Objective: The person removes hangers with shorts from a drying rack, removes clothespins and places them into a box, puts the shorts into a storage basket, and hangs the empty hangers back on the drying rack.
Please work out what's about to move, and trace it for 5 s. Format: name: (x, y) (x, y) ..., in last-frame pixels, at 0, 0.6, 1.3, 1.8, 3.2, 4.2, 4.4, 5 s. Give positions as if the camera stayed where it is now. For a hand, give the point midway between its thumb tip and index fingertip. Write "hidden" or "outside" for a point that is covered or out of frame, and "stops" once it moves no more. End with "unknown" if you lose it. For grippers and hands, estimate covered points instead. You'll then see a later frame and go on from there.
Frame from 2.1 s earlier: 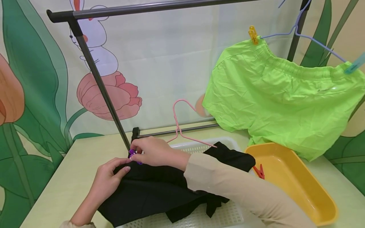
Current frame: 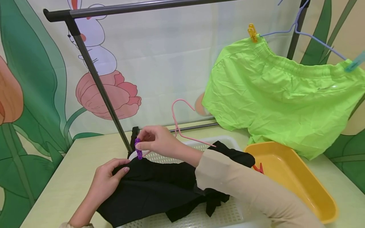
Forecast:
purple clothespin: (139, 149) (147, 148) (163, 152) (177, 151) (216, 138) (245, 137) (250, 141) (261, 150)
black shorts: (168, 186) (169, 185) (169, 185) (171, 185) (176, 184) stops
right hand: (139, 142) (146, 139) (160, 142) (172, 141) (207, 127) (233, 127) (236, 130) (245, 138)

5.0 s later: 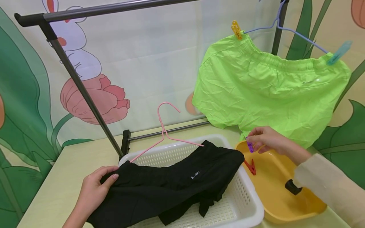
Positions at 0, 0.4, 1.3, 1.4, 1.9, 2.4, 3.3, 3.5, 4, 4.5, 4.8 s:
purple clothespin: (250, 147) (256, 153) (261, 165) (262, 165) (264, 169) stops
right hand: (235, 136) (240, 142) (244, 154) (244, 155) (246, 159) (245, 159) (246, 149) (244, 146) (236, 139) (223, 138) (216, 138)

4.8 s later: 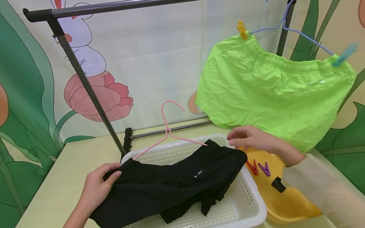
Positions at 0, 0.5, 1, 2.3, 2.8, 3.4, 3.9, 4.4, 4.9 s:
black shorts: (171, 185) (171, 185) (171, 185) (171, 186) (172, 183) (176, 183) (178, 183) (175, 182) (175, 182)
left hand: (124, 162) (124, 162) (123, 162) (125, 157) (128, 153) (140, 147) (149, 144) stops
right hand: (220, 138) (214, 142) (213, 143) (216, 149) (217, 147) (217, 144) (216, 147) (212, 150) (206, 153)

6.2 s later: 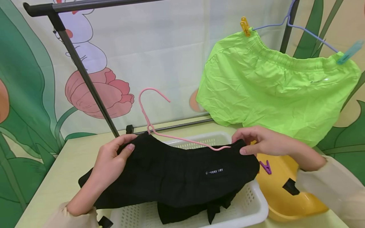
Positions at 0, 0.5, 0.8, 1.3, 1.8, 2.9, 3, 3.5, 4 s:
pink hanger: (151, 129) (147, 128) (146, 128) (145, 127) (146, 127) (145, 127) stops
right hand: (225, 144) (231, 141) (233, 142) (235, 144) (235, 148) (225, 137) (224, 138) (231, 145) (236, 155)

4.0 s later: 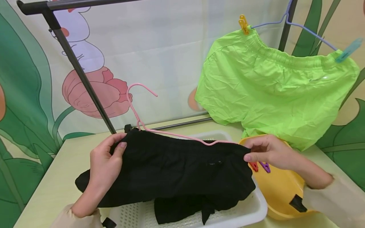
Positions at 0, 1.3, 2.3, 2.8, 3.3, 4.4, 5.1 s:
black shorts: (172, 172) (163, 172) (172, 169) (180, 163) (191, 158) (186, 179) (184, 184)
pink hanger: (141, 125) (140, 117) (150, 112) (168, 101) (186, 90) (186, 130) (181, 137)
left hand: (129, 136) (132, 131) (144, 128) (160, 120) (175, 113) (172, 143) (167, 151)
right hand: (235, 154) (220, 175) (225, 169) (228, 161) (227, 156) (216, 125) (195, 133)

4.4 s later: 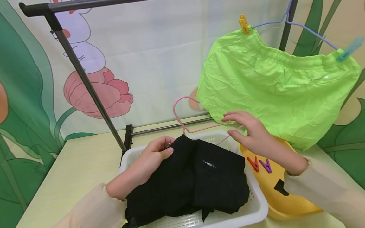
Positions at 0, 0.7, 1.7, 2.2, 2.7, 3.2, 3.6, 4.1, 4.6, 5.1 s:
black shorts: (187, 179) (185, 184) (185, 190) stops
pink hanger: (186, 130) (181, 137) (190, 136) (195, 130) (201, 121) (208, 115) (213, 108) (221, 102) (221, 100) (219, 99)
left hand: (172, 144) (167, 151) (155, 163) (147, 167) (142, 171) (139, 169) (138, 173) (138, 175) (139, 176) (145, 181)
right hand: (216, 125) (195, 133) (203, 129) (209, 125) (216, 116) (220, 109) (224, 106) (229, 102) stops

